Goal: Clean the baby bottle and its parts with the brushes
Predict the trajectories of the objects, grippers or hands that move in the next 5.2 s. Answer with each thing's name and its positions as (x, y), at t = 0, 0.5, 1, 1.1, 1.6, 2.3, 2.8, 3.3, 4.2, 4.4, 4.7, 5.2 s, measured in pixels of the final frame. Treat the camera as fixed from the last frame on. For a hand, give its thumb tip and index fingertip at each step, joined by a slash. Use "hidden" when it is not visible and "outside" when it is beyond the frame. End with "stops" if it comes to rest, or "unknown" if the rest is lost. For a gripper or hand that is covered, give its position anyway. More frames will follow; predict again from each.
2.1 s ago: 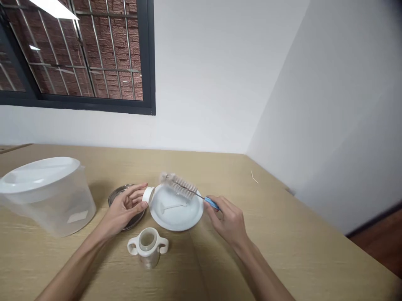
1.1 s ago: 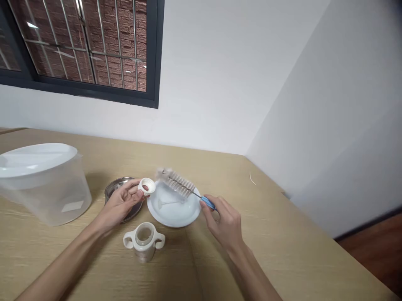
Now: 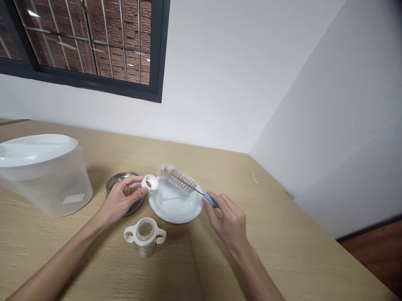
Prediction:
large bottle brush with blue handle: (188, 186) (189, 186) (181, 191) (185, 187) (184, 188) (185, 187) (185, 187) (185, 187) (192, 184) stops
left hand: (149, 189)/(150, 180) (148, 189)/(148, 181) (149, 190)/(146, 180) (148, 190)/(145, 179) (144, 186)/(140, 177) (146, 188)/(145, 179) (148, 189)/(152, 179) (148, 189)/(151, 177) (149, 193)/(143, 175) (149, 194)/(146, 177) (149, 193)/(147, 179) (141, 181)/(147, 173)

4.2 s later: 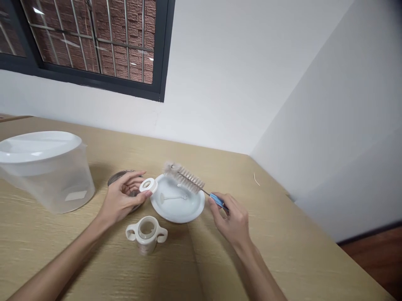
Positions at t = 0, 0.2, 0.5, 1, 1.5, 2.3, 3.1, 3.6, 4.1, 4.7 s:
large bottle brush with blue handle: (194, 184) (194, 184) (194, 185) (193, 184) (185, 186) (190, 184) (184, 187) (181, 189) (180, 192) (180, 193)
left hand: (152, 192)/(146, 174) (152, 193)/(149, 176) (152, 192)/(150, 177) (144, 180)/(150, 172) (147, 182)/(153, 176) (146, 182)/(152, 175) (147, 182)/(151, 173) stops
right hand: (212, 202)/(211, 198) (212, 202)/(211, 198) (212, 202)/(211, 198) (212, 204)/(211, 198) (206, 205)/(205, 198) (207, 202)/(206, 196) (203, 205)/(201, 200) (201, 207)/(199, 200) (199, 209)/(197, 202) (200, 209)/(198, 203)

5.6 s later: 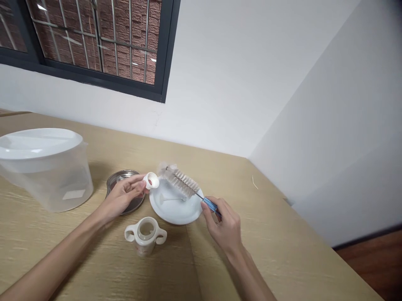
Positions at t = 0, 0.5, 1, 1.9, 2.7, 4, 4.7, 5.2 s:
large bottle brush with blue handle: (188, 187) (186, 187) (181, 191) (180, 191) (190, 186) stops

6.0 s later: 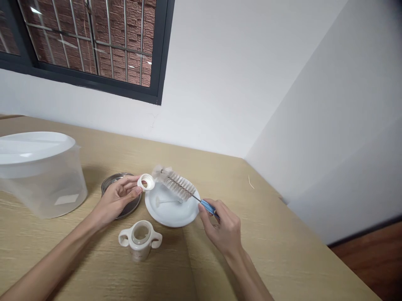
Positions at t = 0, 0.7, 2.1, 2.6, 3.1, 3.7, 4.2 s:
white bottle collar ring: (146, 182) (146, 183) (147, 185) (143, 182) (145, 184) (149, 192) (148, 195)
large bottle brush with blue handle: (184, 189) (184, 188) (186, 188) (178, 197) (178, 201) (181, 204) (182, 204)
left hand: (143, 188)/(145, 179) (143, 187)/(145, 178) (144, 187)/(148, 181) (142, 187)/(143, 174) (145, 191)/(147, 177) (146, 197)/(151, 183) (144, 201)/(144, 175)
right hand: (203, 207)/(202, 204) (203, 208)/(202, 203) (202, 207)/(205, 204) (196, 213)/(197, 209) (196, 216)/(196, 211) (198, 212)/(198, 212) (201, 208)/(200, 214)

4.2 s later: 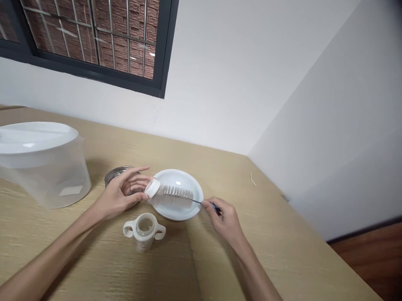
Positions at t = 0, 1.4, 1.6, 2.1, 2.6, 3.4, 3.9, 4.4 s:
white bottle collar ring: (152, 188) (150, 182) (150, 181) (150, 181) (153, 182) (147, 180) (148, 180) (150, 183)
large bottle brush with blue handle: (186, 198) (195, 183) (196, 181) (197, 182) (195, 182) (194, 185) stops
left hand: (149, 195)/(148, 169) (149, 190)/(148, 169) (149, 192)/(149, 170) (147, 190)/(152, 174) (149, 186)/(152, 171) (150, 189)/(147, 173) (153, 191)/(149, 175) (154, 192)/(153, 176)
right hand: (205, 203)/(203, 209) (210, 197)/(213, 194) (211, 197)/(214, 194) (212, 198)/(215, 195) (208, 200)/(213, 200) (208, 200)/(212, 200) (206, 203)/(210, 200) (206, 202)/(209, 199)

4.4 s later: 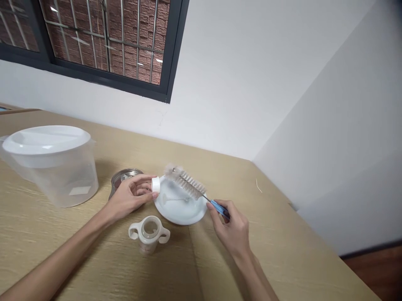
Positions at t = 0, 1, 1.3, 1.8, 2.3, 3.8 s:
white bottle collar ring: (156, 185) (155, 183) (155, 184) (155, 184) (145, 172) (134, 197)
large bottle brush with blue handle: (196, 189) (203, 187) (189, 192) (198, 188) (204, 184) (217, 197)
left hand: (159, 194)/(158, 179) (156, 192)/(151, 175) (156, 193)/(151, 172) (158, 192)/(153, 173) (146, 175)/(148, 175) (137, 198)/(138, 189)
right hand: (210, 206)/(213, 204) (214, 202)/(218, 202) (207, 207)/(211, 205) (210, 204)/(214, 203) (215, 201)/(219, 201) (221, 204)/(222, 209)

